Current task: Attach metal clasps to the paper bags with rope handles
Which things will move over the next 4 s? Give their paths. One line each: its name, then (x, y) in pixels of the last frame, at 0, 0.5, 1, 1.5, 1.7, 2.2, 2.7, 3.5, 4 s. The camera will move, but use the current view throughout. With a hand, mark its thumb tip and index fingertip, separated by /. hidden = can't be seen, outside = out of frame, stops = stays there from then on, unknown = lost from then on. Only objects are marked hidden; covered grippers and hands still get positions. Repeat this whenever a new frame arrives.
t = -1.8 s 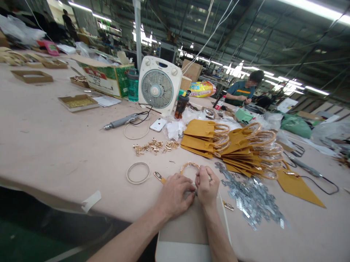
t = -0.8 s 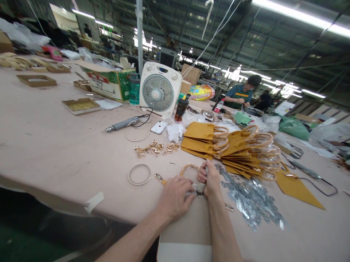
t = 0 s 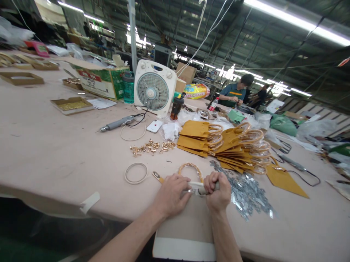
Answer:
beige bag panel with orange handle: (189, 222) (190, 220) (192, 219) (193, 219) (193, 217) (194, 216) (194, 218) stops
gray tape-wrapped pressing tool: (210, 188) (206, 180) (200, 183) (201, 184) (202, 188) (197, 186) (200, 178) (202, 180) (198, 183)
left hand: (190, 195)/(192, 191) (190, 194)/(192, 189) (190, 193)/(192, 190) (190, 195)/(193, 188) (189, 194)/(192, 190) (192, 195)/(193, 189) (196, 205)/(194, 185) (195, 203)/(192, 188) (195, 202)/(193, 189)
right hand: (221, 173)/(214, 182) (209, 169)/(204, 181) (209, 167)/(206, 180) (213, 169)/(208, 180) (211, 176)/(205, 187) (194, 175)/(192, 186) (208, 159)/(204, 169) (205, 167)/(202, 180) (198, 170)/(197, 183)

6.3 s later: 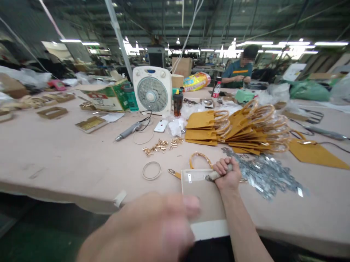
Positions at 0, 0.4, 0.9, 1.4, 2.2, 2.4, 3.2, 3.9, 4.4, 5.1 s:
gray tape-wrapped pressing tool: (220, 172) (215, 174) (211, 173) (196, 163) (186, 169) (185, 170) (186, 177) (182, 186) (184, 178) (183, 177)
left hand: (157, 212)/(162, 193) (187, 182)/(186, 167) (184, 182)/(188, 170) (185, 183)/(188, 170) (184, 182)/(188, 174) (183, 182)/(187, 176) (193, 194)/(188, 175) (192, 191)/(188, 176) (194, 195)/(188, 175) (195, 196)/(188, 176)
right hand: (231, 157)/(229, 164) (227, 159)/(226, 164) (222, 158)/(220, 166) (202, 148)/(200, 156) (189, 152)/(186, 160) (187, 153)/(185, 161) (187, 168)/(186, 177) (183, 182)/(182, 191) (187, 163)/(184, 173) (185, 162)/(186, 175)

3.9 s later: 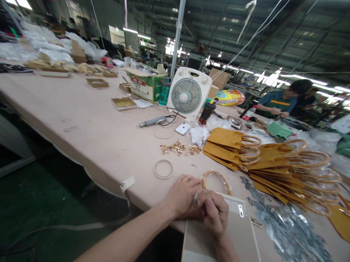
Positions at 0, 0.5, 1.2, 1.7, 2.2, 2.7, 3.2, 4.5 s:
beige bag panel with orange handle: (219, 234) (218, 235) (218, 237) (221, 237) (228, 237) (230, 243) (228, 239) (227, 225)
gray tape-wrapped pressing tool: (203, 204) (209, 196) (210, 196) (243, 201) (281, 239) outside (276, 250) outside
left hand: (206, 212)/(205, 193) (208, 219)/(205, 192) (208, 220)/(205, 192) (209, 221)/(207, 189) (204, 189)/(203, 177) (196, 179)/(195, 174) (198, 182)/(198, 177) (202, 184)/(199, 178)
right hand: (206, 200)/(201, 209) (217, 181)/(209, 191) (219, 181)/(213, 195) (264, 191)/(255, 198) (310, 234)/(297, 241) (278, 249)/(270, 258) (254, 228)/(252, 236) outside

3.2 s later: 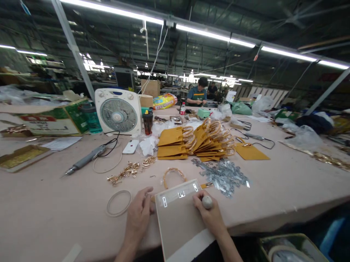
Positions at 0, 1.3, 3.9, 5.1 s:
beige bag panel with orange handle: (184, 220) (182, 210) (176, 216) (176, 216)
gray tape-wrapped pressing tool: (207, 201) (252, 195) (245, 199) (245, 199)
strip of off-white tape: (72, 254) hidden (125, 232) (168, 218)
left hand: (150, 194)/(151, 189) (154, 193)/(153, 188) (122, 241)/(122, 252) (167, 221)/(168, 222)
right hand: (195, 197)/(198, 203) (247, 195)/(249, 185) (183, 207)/(180, 206) (170, 221)/(168, 222)

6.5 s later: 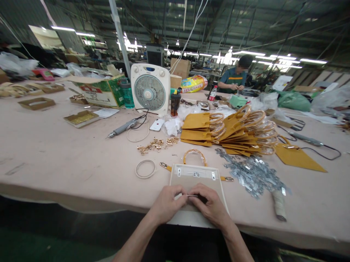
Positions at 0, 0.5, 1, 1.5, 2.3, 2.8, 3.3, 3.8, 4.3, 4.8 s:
strip of off-white tape: (186, 195) (178, 191) (179, 194) (178, 194) (181, 195) (181, 199) (182, 199) (182, 200) (181, 200) (183, 202)
small torn piece of off-white tape: hidden (192, 205) (216, 174) stops
left hand: (186, 197)/(187, 203) (187, 189)/(186, 197) (189, 192)/(188, 200) (187, 194)/(186, 200) (186, 201)/(190, 192) (186, 209)/(180, 174) (179, 203)/(184, 191) (177, 201)/(185, 197) (178, 201)/(183, 199) (180, 201)/(184, 201)
right hand: (191, 198)/(188, 199) (196, 204)/(192, 206) (220, 171)/(218, 176) (215, 174)/(215, 179) (211, 169)/(210, 169) (194, 191)/(190, 180) (190, 200)/(187, 202) (191, 203)/(186, 205) (187, 206)/(184, 206) (189, 204)/(185, 206)

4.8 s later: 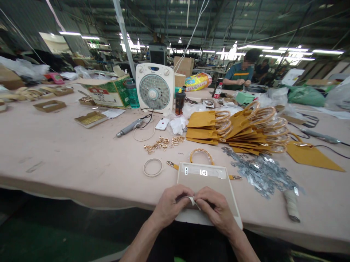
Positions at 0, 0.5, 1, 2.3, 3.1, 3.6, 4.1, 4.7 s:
right hand: (198, 202)/(194, 204) (194, 204)/(190, 196) (194, 203)/(190, 200) (196, 200)/(194, 199) (194, 198)/(196, 202) (195, 201)/(197, 204) stops

